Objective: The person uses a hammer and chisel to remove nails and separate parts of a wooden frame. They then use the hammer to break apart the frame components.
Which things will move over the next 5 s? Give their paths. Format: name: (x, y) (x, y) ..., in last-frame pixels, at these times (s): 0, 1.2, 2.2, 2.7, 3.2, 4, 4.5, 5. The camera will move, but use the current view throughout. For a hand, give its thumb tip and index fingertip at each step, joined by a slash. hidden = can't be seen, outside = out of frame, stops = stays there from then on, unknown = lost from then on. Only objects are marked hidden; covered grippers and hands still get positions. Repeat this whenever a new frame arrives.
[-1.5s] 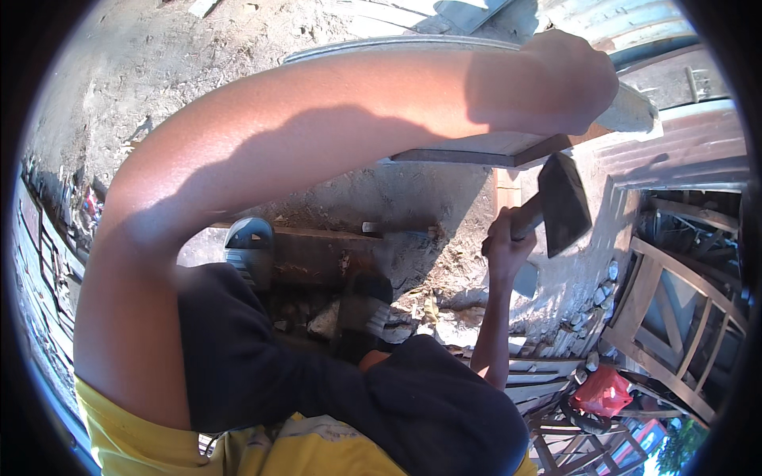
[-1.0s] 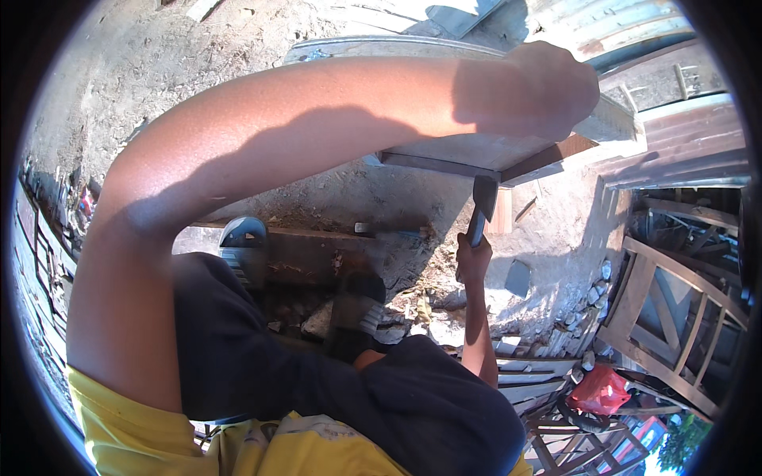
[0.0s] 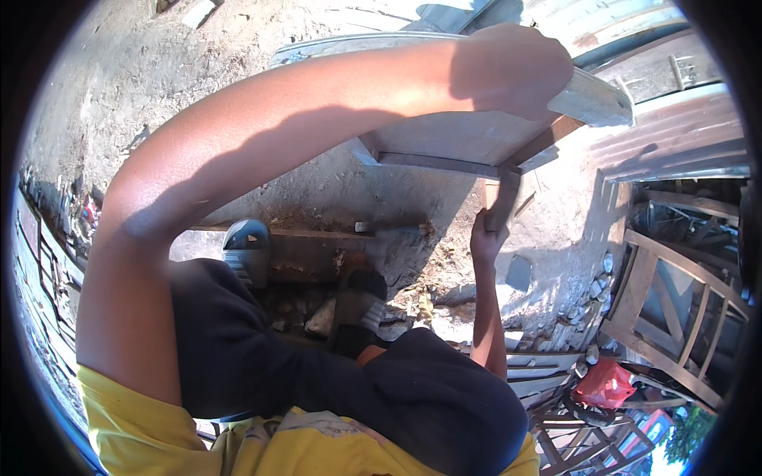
hatchet with wooden handle: (504, 200) (410, 219) (441, 169) (398, 198) (385, 164) (468, 151) (481, 162) (385, 200)
wooden frame with plywood panel: (446, 131) (446, 106) (432, 89) (423, 99) (409, 80) (441, 108) (459, 122) (439, 110)
long wooden side rail: (545, 143) (540, 134) (483, 159) (479, 166) (479, 157) (493, 169) (502, 185) (490, 175)
left hand: (534, 100)/(534, 86) (505, 69)/(491, 29) (440, 1)/outside outside outside outside outside outside
right hand: (480, 214)/(480, 222) (426, 211)/(442, 193) (447, 209)/(451, 207) (411, 237)/(415, 230) (424, 193)/(437, 180) (463, 198)/(466, 196) (466, 207)/(469, 204) (428, 213)/(434, 203)

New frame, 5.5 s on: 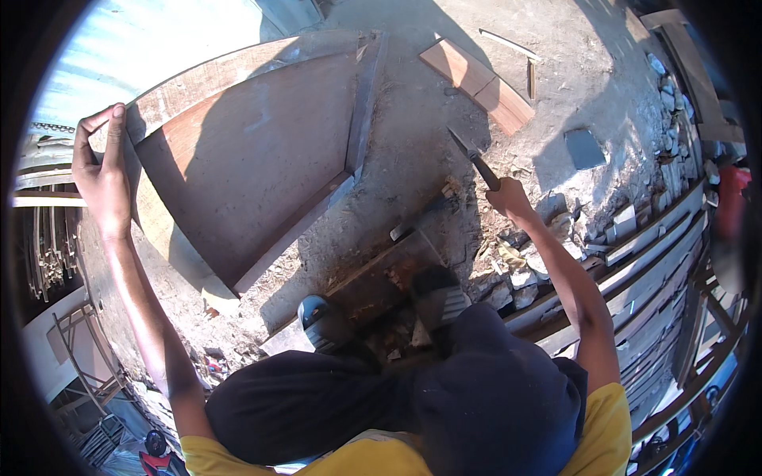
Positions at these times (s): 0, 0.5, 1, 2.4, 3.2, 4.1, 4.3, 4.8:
hatchet with wooden handle: (476, 161) (378, 131) (299, 238) (444, 133) (437, 116) (432, 113) (433, 97) (398, 128)
wooden frame with plywood panel: (250, 155) (241, 161) (253, 148) (247, 197) stops
long wooden side rail: (364, 107) (377, 102) (385, 102) (355, 108) (354, 148) (389, 139) (394, 135) (376, 127)
left hand: (113, 120)/(114, 118) (97, 182)/(97, 178) (100, 176)/(101, 172) (135, 282)/(135, 281) (120, 275)/(117, 273) (147, 251)/(141, 247) (165, 253)/(154, 253) (175, 256)/(161, 257)
right hand: (487, 194)/(493, 196) (409, 163)/(414, 155) (369, 194)/(365, 172) (447, 161)/(453, 167) (437, 141)/(440, 150) (435, 139)/(442, 146) (431, 135)/(435, 143) (413, 147)/(422, 152)

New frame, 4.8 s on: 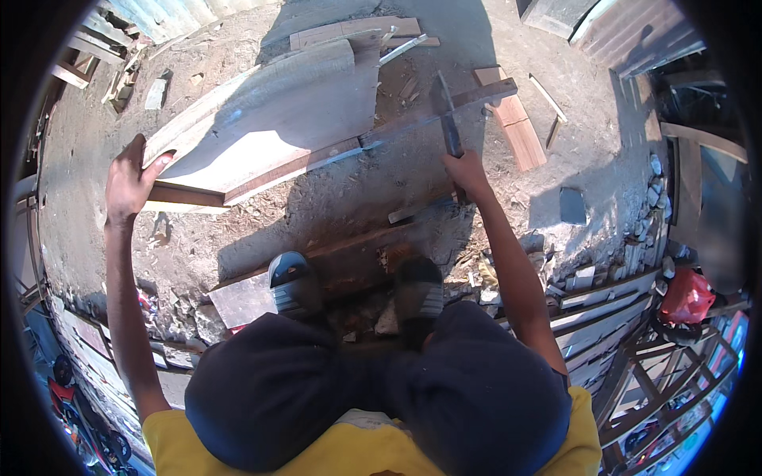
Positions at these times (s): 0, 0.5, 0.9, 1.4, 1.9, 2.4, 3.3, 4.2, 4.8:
hatchet with wooden handle: (449, 125) (458, 86) (455, 133) (496, 198) (495, 207) stops
wooden frame with plywood panel: (274, 125) (268, 125) (274, 123) (267, 118) (270, 120) (263, 115) (257, 115) (263, 127) (244, 133)
long wooden side rail: (435, 115) (425, 125) (435, 123) (430, 120) (439, 121) (432, 120) (426, 117) (418, 125) (384, 127)
left hand: (167, 154)/(147, 151) (165, 157)/(145, 153) (170, 147)/(150, 144) (165, 141)/(150, 136) (161, 137)/(150, 124) (157, 142)/(149, 130) (152, 143)/(140, 135) (152, 149)/(143, 135) (149, 150)/(128, 134)
right hand: (449, 147)/(453, 155) (433, 132)/(440, 145) (445, 161)/(449, 167) (499, 218)/(509, 216) (461, 138)/(432, 131) (443, 195)/(435, 190) (474, 202)/(465, 195) (445, 323)/(437, 323) (415, 322)/(411, 325)

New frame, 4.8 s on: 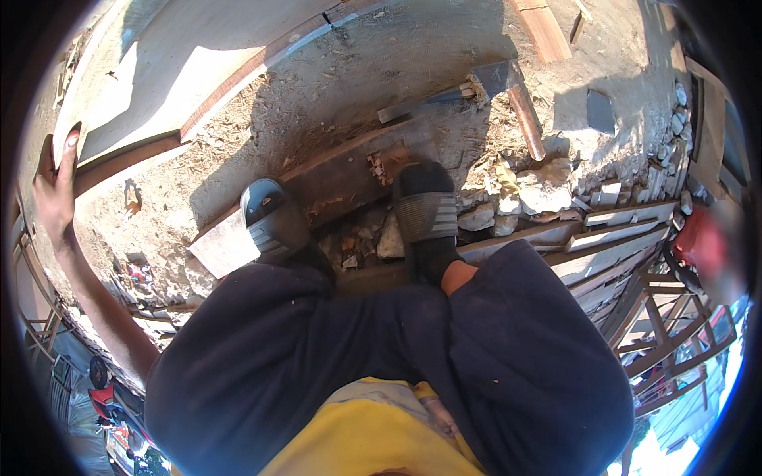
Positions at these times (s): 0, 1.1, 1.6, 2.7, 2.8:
wooden frame with plywood panel: (179, 59) (189, 29) (197, 28) outside outside
long wooden side rail: (363, 6) outside outside hidden hidden
right hand: (426, 232)/(420, 235) (425, 232)/(422, 236) (529, 215)/(520, 218) unknown

